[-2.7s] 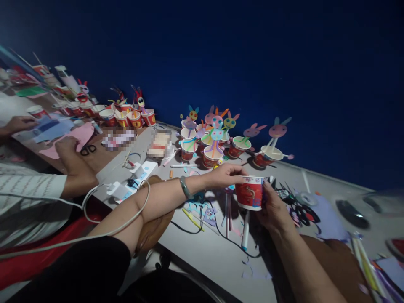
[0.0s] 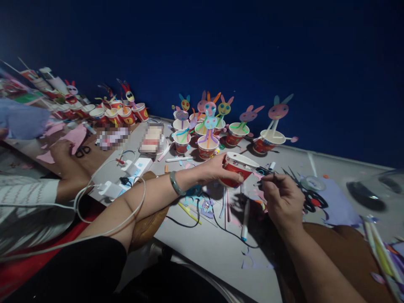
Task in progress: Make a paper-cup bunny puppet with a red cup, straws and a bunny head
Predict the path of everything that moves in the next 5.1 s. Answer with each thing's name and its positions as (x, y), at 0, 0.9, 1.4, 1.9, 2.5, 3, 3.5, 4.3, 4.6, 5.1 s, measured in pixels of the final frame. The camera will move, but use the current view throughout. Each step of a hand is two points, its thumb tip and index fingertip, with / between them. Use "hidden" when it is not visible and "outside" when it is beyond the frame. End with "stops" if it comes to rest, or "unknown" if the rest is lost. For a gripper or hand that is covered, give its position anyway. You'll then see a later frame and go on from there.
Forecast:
red paper cup: (237, 169) (226, 146) (226, 148) (235, 157) (236, 156) (245, 182) (241, 188) (230, 195) stops
bunch of pink and blue straws: (227, 207) (227, 207) (227, 207) (225, 199) (271, 178) (276, 178) (267, 180) (270, 179) (272, 184) (266, 185)
thin black pen: hidden (264, 173) (258, 183) (251, 186) hidden hidden hidden hidden hidden hidden
left hand: (248, 181)/(246, 165) (241, 157)/(232, 139) (240, 156)/(233, 140) (245, 174)/(238, 145) (248, 175)/(237, 146) (241, 201)/(248, 174) (236, 211)/(246, 182) (250, 209)/(252, 181) (255, 195)/(249, 189) (251, 192)/(254, 194)

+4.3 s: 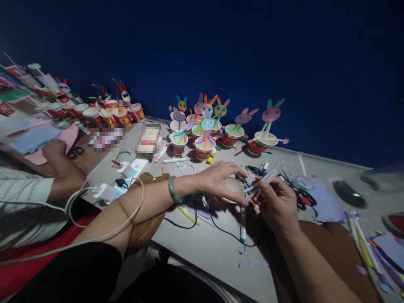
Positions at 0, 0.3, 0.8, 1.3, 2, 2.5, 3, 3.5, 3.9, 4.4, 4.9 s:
bunch of pink and blue straws: (266, 179) (269, 184) (263, 186) (251, 195) (258, 188) (252, 187) (244, 185) (237, 178) (243, 188) stops
left hand: (247, 209)/(248, 182) (252, 195)/(245, 189) (247, 192)/(250, 194) (252, 205)/(260, 184) (254, 186)/(257, 184) (257, 196)/(254, 194) (254, 179)/(240, 182) (245, 173)/(232, 176) (257, 193)/(245, 190) (255, 186)/(247, 185) (258, 194)/(244, 192)
right hand: (257, 181)/(258, 180) (249, 190)/(248, 184) (255, 187)/(251, 190) (249, 194)/(243, 197) (248, 191)/(246, 193) (238, 195)/(242, 203) (239, 192)/(245, 198) (243, 195)/(242, 190) (251, 188)/(252, 190) (246, 189)/(247, 195) (239, 197)/(238, 199)

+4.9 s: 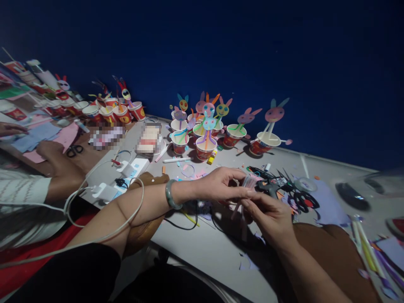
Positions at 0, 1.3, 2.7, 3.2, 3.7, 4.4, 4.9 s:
red paper cup: hidden hidden hidden hidden (233, 192) (244, 190) (246, 192)
bunch of pink and blue straws: (246, 189) (246, 194) (248, 204) (241, 203) (288, 182) (279, 193) (268, 197)
left hand: (262, 197)/(246, 194) (262, 206)/(251, 197) (263, 213)/(254, 199) (257, 219)/(248, 206) (230, 213)/(245, 165) (238, 207)/(249, 181) (244, 214)/(254, 179)
right hand: (242, 199)/(240, 201) (238, 201)/(235, 206) (237, 210)/(231, 212) (234, 211)/(239, 218) (283, 177)/(279, 179) (266, 192)/(268, 189) (257, 194)/(257, 194)

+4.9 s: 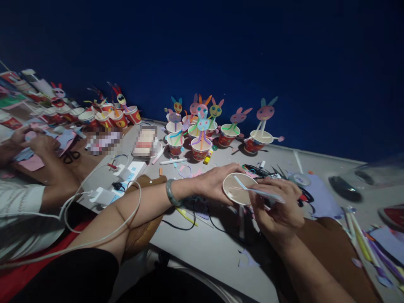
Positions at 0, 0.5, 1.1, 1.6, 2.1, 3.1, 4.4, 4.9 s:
red paper cup: (239, 189) (232, 165) (241, 189) (242, 204) (242, 208) (244, 209) (240, 183) (244, 187)
bunch of pink and blue straws: (260, 193) (273, 186) (287, 179) (260, 179) (264, 181) (266, 186) (313, 198) (260, 198)
left hand: (239, 210)/(247, 176) (227, 173)/(239, 163) (241, 215)/(246, 184) (239, 228)/(253, 200) (240, 233)/(249, 206) (237, 232)/(247, 210) (240, 202)/(249, 171) (246, 205)/(253, 175)

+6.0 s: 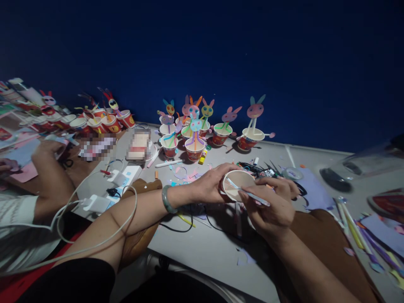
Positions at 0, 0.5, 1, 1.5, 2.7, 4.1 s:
red paper cup: (237, 185) (238, 185) (238, 185) (238, 185) (235, 184) (235, 177)
bunch of pink and blue straws: (251, 194) (253, 195) (255, 196) (254, 196) (249, 196) (243, 201)
left hand: (242, 204)/(244, 172) (242, 203)/(244, 172) (242, 204)/(245, 173) (241, 202)/(244, 172) (241, 200)/(242, 173) (229, 162)/(228, 166)

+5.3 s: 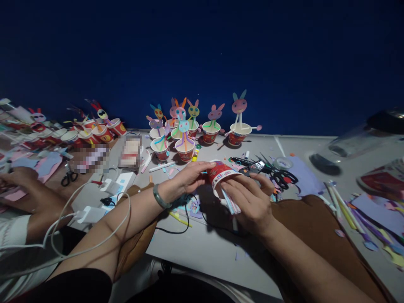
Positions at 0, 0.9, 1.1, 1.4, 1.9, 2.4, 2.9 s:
red paper cup: (223, 178) (224, 177) (225, 176) (227, 175) (235, 171) (238, 171) (237, 175)
bunch of pink and blue straws: (230, 201) (231, 198) (234, 197) (243, 194) (260, 185) (209, 175) hidden
left hand: (220, 163)/(218, 166) (220, 162)/(218, 167) (221, 162)/(216, 169) (224, 163)/(217, 170) (222, 168)/(226, 169) (221, 172)/(228, 164) (224, 177)/(228, 170)
right hand: (229, 190)/(221, 187) (228, 185)/(221, 185) (228, 184)/(224, 185) (232, 181)/(230, 182) (238, 176)/(244, 179) (239, 162)/(228, 166) (237, 166)/(229, 169)

